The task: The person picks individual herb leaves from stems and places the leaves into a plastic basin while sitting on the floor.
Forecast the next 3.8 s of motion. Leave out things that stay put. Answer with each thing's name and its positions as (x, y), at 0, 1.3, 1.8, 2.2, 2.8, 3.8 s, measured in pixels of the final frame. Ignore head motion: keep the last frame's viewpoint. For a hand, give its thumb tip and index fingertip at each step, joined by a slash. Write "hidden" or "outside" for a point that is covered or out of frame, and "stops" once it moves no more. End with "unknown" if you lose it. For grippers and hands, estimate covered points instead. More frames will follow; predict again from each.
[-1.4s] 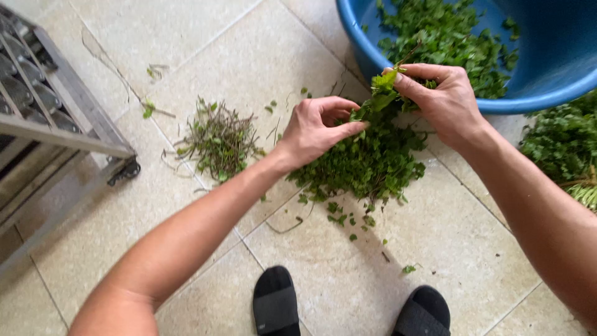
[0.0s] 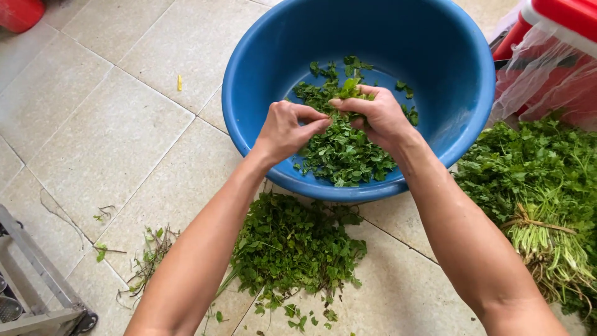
long-stemmed herb sprig: (343, 95) (256, 170) (243, 192) (232, 194) (226, 196) (144, 214)
left hand: (329, 121)/(327, 116) (249, 153)/(253, 152) (230, 190)/(226, 183) (230, 191)/(228, 188) (224, 193)/(220, 193) (163, 223)/(162, 220)
right hand: (341, 102)/(337, 96) (270, 183)/(277, 184) (255, 194)/(255, 188) (250, 214)/(259, 205) (252, 202)/(255, 195) (285, 215)/(300, 231)

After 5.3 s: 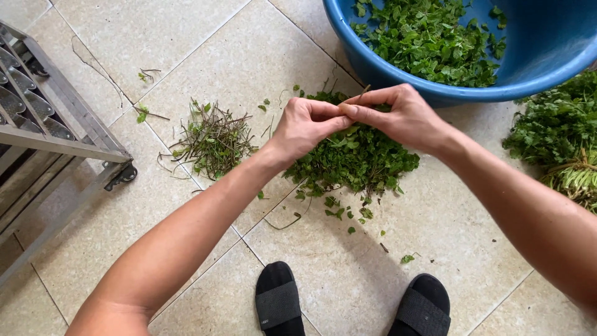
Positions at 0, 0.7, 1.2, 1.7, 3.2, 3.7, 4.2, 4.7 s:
short herb sprig: (353, 108) (339, 101) (341, 108) hidden hidden hidden hidden hidden
brown-stemmed herb sprig: hidden hidden hidden hidden (318, 119) (324, 115) (326, 124) (311, 133)
left hand: (346, 119)/(350, 115) (334, 101)/(337, 98) (338, 109)/(335, 107) (231, 150)/(216, 141) (314, 133)/(304, 126) (322, 129)/(319, 120) (324, 132)/(324, 124) (306, 126)/(303, 125)
right hand: (349, 111)/(343, 106) (343, 105)/(336, 116) (346, 114)/(346, 127) (393, 165)/(402, 177) (329, 113)/(330, 119) (329, 112)/(332, 111) (326, 120)/(321, 121) (351, 112)/(347, 123)

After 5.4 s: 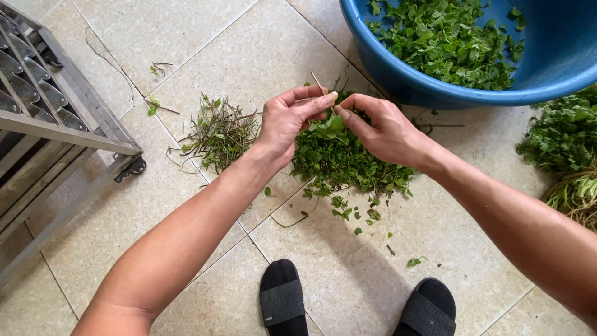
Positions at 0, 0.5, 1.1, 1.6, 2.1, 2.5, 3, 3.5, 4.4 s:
brown-stemmed herb sprig: (330, 110) (324, 96) (327, 94) hidden hidden hidden hidden hidden hidden
thin green herb sprig: hidden hidden hidden hidden (369, 148) (358, 121) (352, 116) (352, 127) (338, 109)
left hand: (329, 99)/(325, 93) (329, 96)/(325, 90) (332, 92)/(326, 92) (252, 105)/(250, 99) (273, 125)/(273, 120) (357, 143)/(357, 132) (342, 126)/(342, 124) (341, 127)/(351, 129) (333, 108)/(335, 113)
right hand: (340, 114)/(338, 118) (334, 108)/(336, 105) (339, 107)/(336, 116) (363, 156)/(357, 152) (366, 132)/(371, 129) (368, 98)/(365, 94) (369, 108)/(377, 117) (356, 110)/(338, 106) (363, 101)/(349, 105)

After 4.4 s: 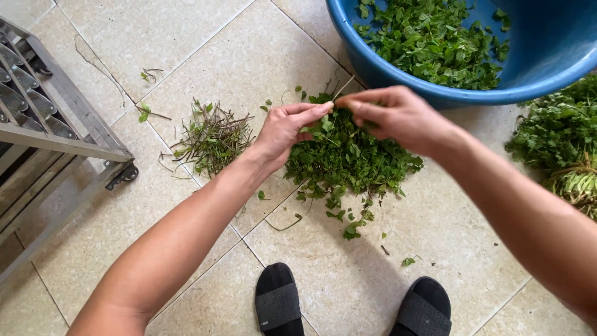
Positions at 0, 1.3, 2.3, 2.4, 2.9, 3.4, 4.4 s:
thin green herb sprig: (330, 110) (282, 102) hidden hidden hidden hidden hidden
small leafy herb sprig: hidden hidden (341, 119) (340, 120) (326, 130) (299, 136) (338, 98)
left hand: (326, 110)/(327, 115) (277, 109)/(279, 105) (341, 127)/(339, 117) (342, 128)/(344, 120) (320, 123)/(331, 121) (303, 127)/(313, 129) (327, 106)/(328, 87)
right hand: (354, 102)/(342, 107) (361, 122)/(368, 140) (348, 96)/(347, 99) (345, 104)/(341, 100) (338, 115)/(324, 114) (367, 122)/(369, 134) (337, 95)/(327, 107)

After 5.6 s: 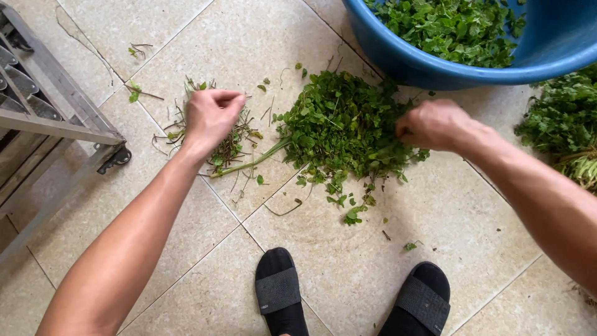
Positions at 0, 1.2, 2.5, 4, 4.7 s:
large leafy herb sprig: (390, 149) (343, 110) (350, 92) (417, 11) (417, 10)
left hand: (240, 102)/(238, 98) (327, 73)/(326, 80) (343, 75)/(344, 70) (396, 34)/(397, 27) (405, 5)/(405, 0)
right hand: (407, 138)/(402, 134) (362, 134)/(369, 130) (359, 118)/(360, 118) outside outside/(413, 15)

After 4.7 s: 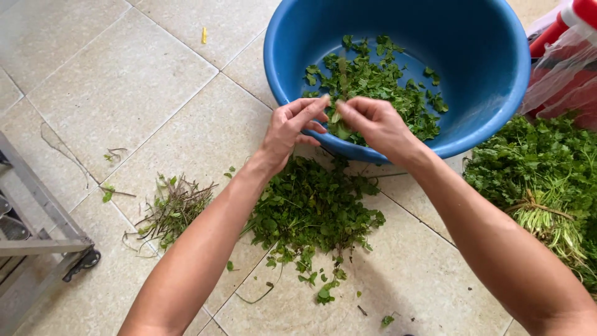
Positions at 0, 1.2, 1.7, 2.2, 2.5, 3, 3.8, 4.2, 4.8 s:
reddish-stemmed herb sprig: hidden hidden (326, 205) (329, 204) (324, 202) (318, 169) (329, 155) (328, 156) (365, 81)
left hand: (327, 110)/(329, 103) (195, 201)/(186, 192) (309, 192)/(308, 178) (300, 195)/(300, 188) (309, 203)/(307, 183) (301, 210)/(294, 184) (327, 164)/(331, 164) (328, 153)/(332, 155) (366, 79)/(368, 88)
right hand: (347, 102)/(338, 112) (355, 225)/(356, 220) (335, 198)/(338, 198) (339, 202)/(348, 198) (337, 202)/(343, 199) (342, 147)/(353, 147) (331, 138)/(320, 146) (333, 141)/(337, 141) (375, 88)/(364, 102)

